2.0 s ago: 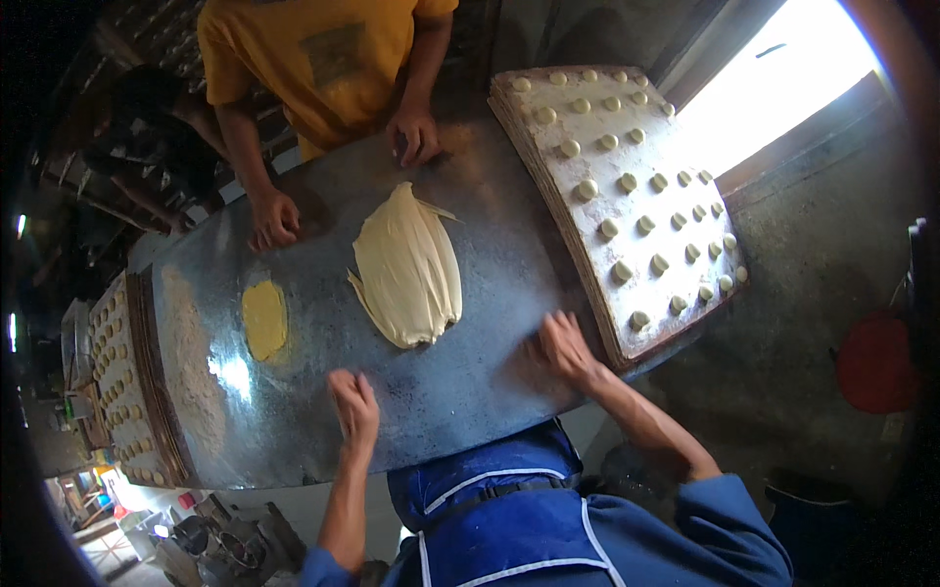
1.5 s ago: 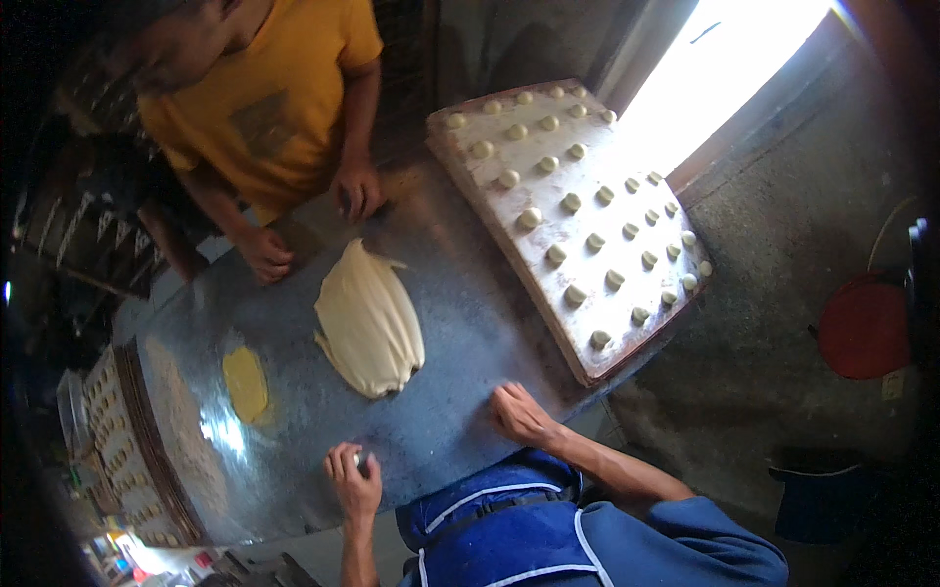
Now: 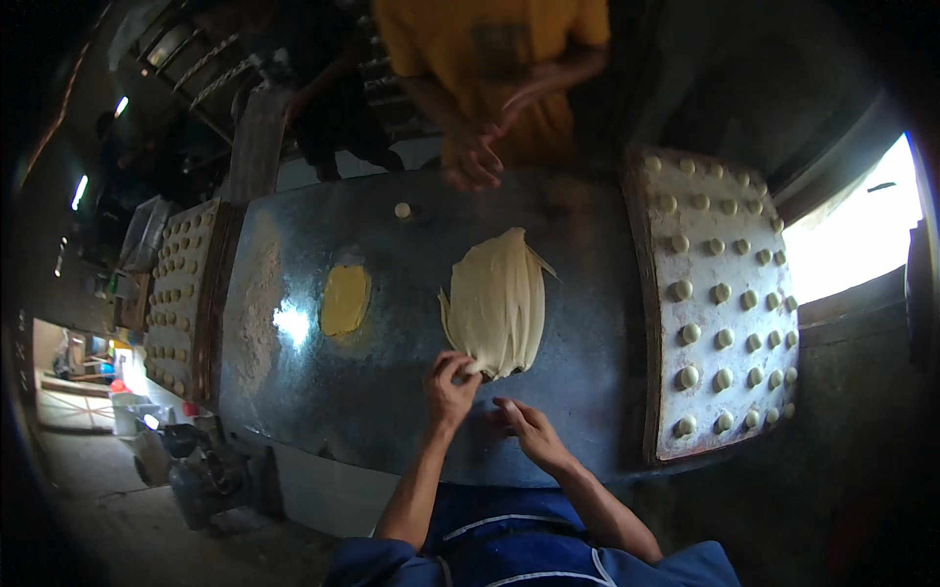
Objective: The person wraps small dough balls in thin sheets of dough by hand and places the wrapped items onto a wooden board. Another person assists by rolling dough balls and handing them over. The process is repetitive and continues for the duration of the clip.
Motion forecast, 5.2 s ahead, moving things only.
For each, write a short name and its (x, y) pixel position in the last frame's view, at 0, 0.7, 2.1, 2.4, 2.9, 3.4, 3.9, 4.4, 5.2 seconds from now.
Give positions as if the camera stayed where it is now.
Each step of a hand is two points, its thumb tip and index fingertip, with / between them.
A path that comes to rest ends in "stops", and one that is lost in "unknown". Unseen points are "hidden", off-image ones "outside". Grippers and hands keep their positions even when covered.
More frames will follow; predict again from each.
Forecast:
small dough ball: hidden hidden (441, 410) (415, 403) (634, 392) (690, 390) stops
small dough ball: hidden hidden (532, 420) (543, 417) (600, 441) (685, 432) stops
left hand: (477, 376)/(471, 357) (486, 398)/(482, 399) (448, 392)/(436, 388) (425, 392)/(415, 390) (606, 407)/(642, 396) (510, 396)/(492, 372) (462, 411)/(472, 422) (491, 431)/(493, 424) (449, 417)/(439, 411)
right hand: (508, 404)/(495, 412) (435, 421)/(427, 411) (525, 410)/(539, 406) (538, 411)/(548, 412) (593, 454)/(609, 438) (617, 473)/(663, 455) (481, 406)/(484, 415) (434, 443)/(424, 425) (541, 434)/(551, 428)

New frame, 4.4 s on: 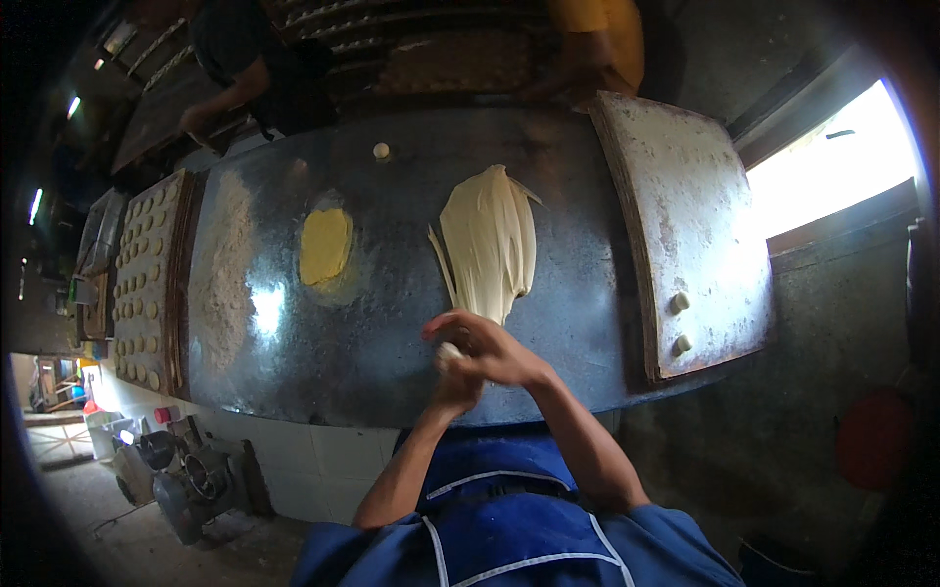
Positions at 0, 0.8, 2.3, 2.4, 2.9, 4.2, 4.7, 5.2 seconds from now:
small dough ball: (448, 355) (439, 366) (433, 372) (409, 334) (427, 371) (710, 308) stops
small dough ball: hidden (550, 380) (538, 385) (571, 332) (540, 378) (720, 340) (712, 341) (712, 341)
left hand: (491, 368)/(491, 362) (444, 361)/(434, 355) (441, 349)/(429, 349) (422, 324)/(413, 324) (428, 354)/(417, 352) (695, 315)/(724, 285) (484, 333)/(462, 307) (466, 353)/(468, 350)
right hand: (443, 379)/(428, 363) (538, 370)/(547, 363) (521, 371)/(535, 364) (540, 344)/(553, 339) (534, 365)/(545, 361) (707, 350)/(752, 342) (579, 379)/(532, 381) (474, 346)/(475, 354)

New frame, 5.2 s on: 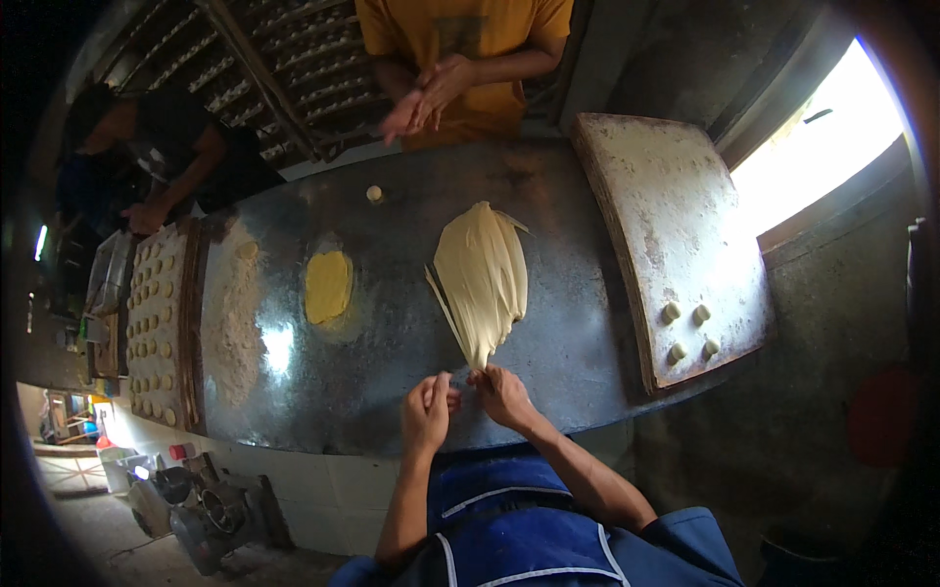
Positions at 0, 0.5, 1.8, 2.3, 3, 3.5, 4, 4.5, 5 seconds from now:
small dough ball: hidden hidden (401, 364) (437, 393) (411, 392) (447, 407) (403, 363) (412, 395) (741, 284)
small dough ball: hidden hidden (576, 359) (566, 385) (572, 388) (534, 415) (572, 351) (578, 396) (719, 353)
left hand: (467, 379)/(470, 377) (487, 369)/(487, 375) (421, 357)/(411, 355) (459, 384)/(450, 380) (494, 343)/(490, 331) (454, 395)/(438, 389) (418, 361)/(406, 355) (411, 398)/(413, 385) (725, 296)/(753, 271)
right hand: (475, 372)/(477, 379) (450, 407)/(445, 403) (550, 373)/(566, 363) (558, 387)/(574, 376) (565, 396)/(566, 387) (531, 407)/(537, 393) (552, 361)/(564, 350) (567, 388)/(573, 384) (711, 358)/(734, 348)

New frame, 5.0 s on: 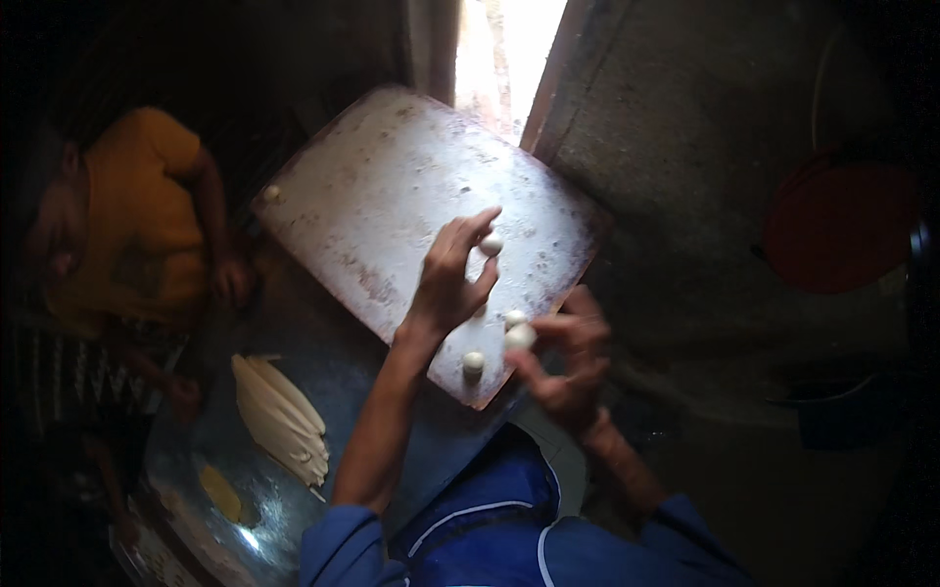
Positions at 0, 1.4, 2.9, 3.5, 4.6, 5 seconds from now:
small dough ball: (491, 244) (514, 254) stops
small dough ball: (520, 338) (556, 288) stops
small dough ball: hidden hidden (348, 508) (324, 519) (323, 521) (301, 517)
small dough ball: hidden hidden (401, 465) (342, 460) (438, 432) (410, 403)
left hand: (488, 266)/(496, 216) (331, 444)/(345, 447) (342, 492)/(331, 500) (335, 521)/(314, 511) (317, 505)/(309, 509) (304, 502)/(299, 509)
right hand: (505, 358)/(527, 327) (351, 482)/(355, 473) (392, 463)/(396, 451) (352, 464)/(345, 456) (417, 436)/(420, 424) (400, 419)/(402, 410)

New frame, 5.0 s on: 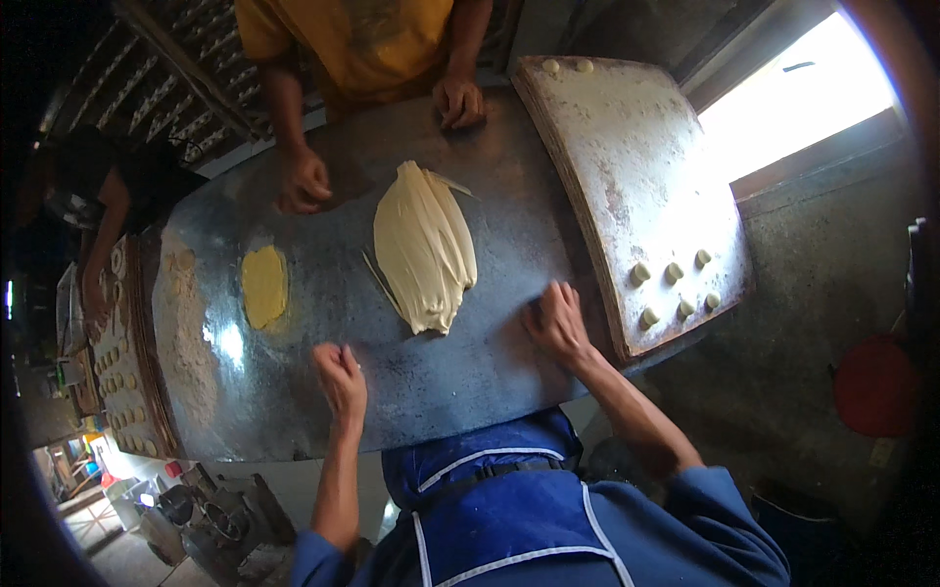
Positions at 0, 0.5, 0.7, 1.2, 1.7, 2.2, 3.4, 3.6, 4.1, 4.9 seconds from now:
small dough ball: (341, 367) (360, 390) (366, 383) (721, 252) stops
small dough ball: (546, 316) (534, 365) (525, 346) (758, 293) (735, 293) stops
left hand: (356, 352)/(347, 356) (366, 389)/(360, 380) (379, 395)/(392, 383) (719, 263)/(746, 233) (503, 299)/(483, 255) (393, 382)/(394, 349) (426, 294)/(437, 308) (431, 302)/(430, 312) (451, 344)/(443, 335) (398, 346)/(384, 345)
right hand: (522, 325)/(534, 317) (523, 356)/(528, 352) (528, 350)/(531, 339) (741, 299)/(766, 296) (641, 354)/(545, 353) (469, 323)/(428, 306) (439, 349)/(444, 338) (441, 406)/(451, 409) (390, 364)/(398, 370) (471, 352)/(479, 336)

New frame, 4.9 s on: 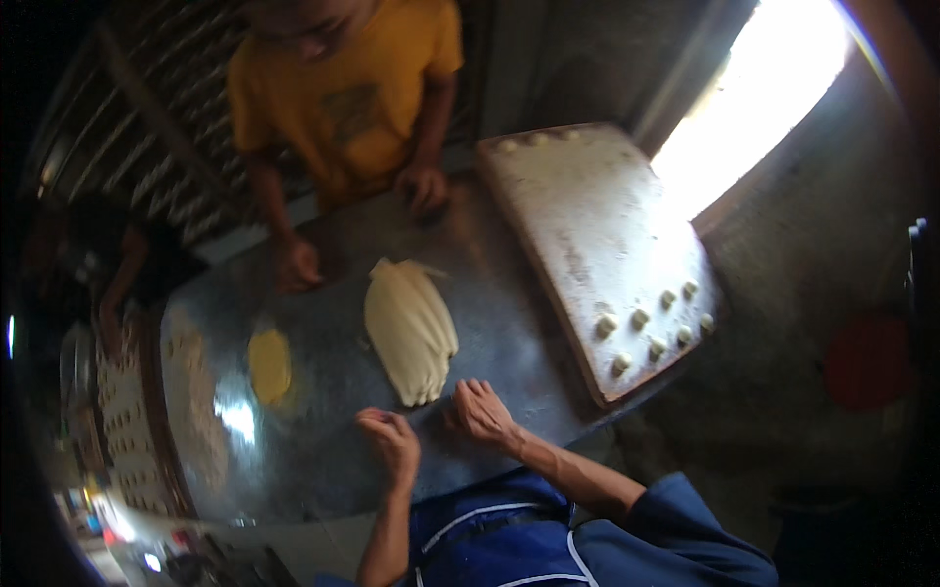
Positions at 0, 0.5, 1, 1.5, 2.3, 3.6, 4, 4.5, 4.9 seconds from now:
small dough ball: (391, 433) (371, 456) (377, 442) (452, 457) (416, 445) (405, 439) (718, 265) (711, 280) (711, 280)
small dough ball: (464, 408) (528, 409) (493, 414) (498, 441) (492, 432) (517, 427) (756, 296) (724, 307) (724, 307)
left hand: (393, 418)/(380, 418) (381, 433)/(370, 435) (379, 428)/(368, 427) (461, 462)/(453, 445) (415, 428)/(406, 429) (407, 449)/(417, 436) (704, 273)/(722, 242) (553, 380)/(551, 361) (413, 409)/(428, 407)
right hand: (461, 418)/(467, 403) (498, 412)/(509, 402) (479, 428)/(487, 414) (497, 443)/(503, 414) (482, 425)/(489, 410) (520, 431)/(518, 419) (746, 298)/(778, 301) (554, 394)/(557, 369) (433, 409)/(427, 386)

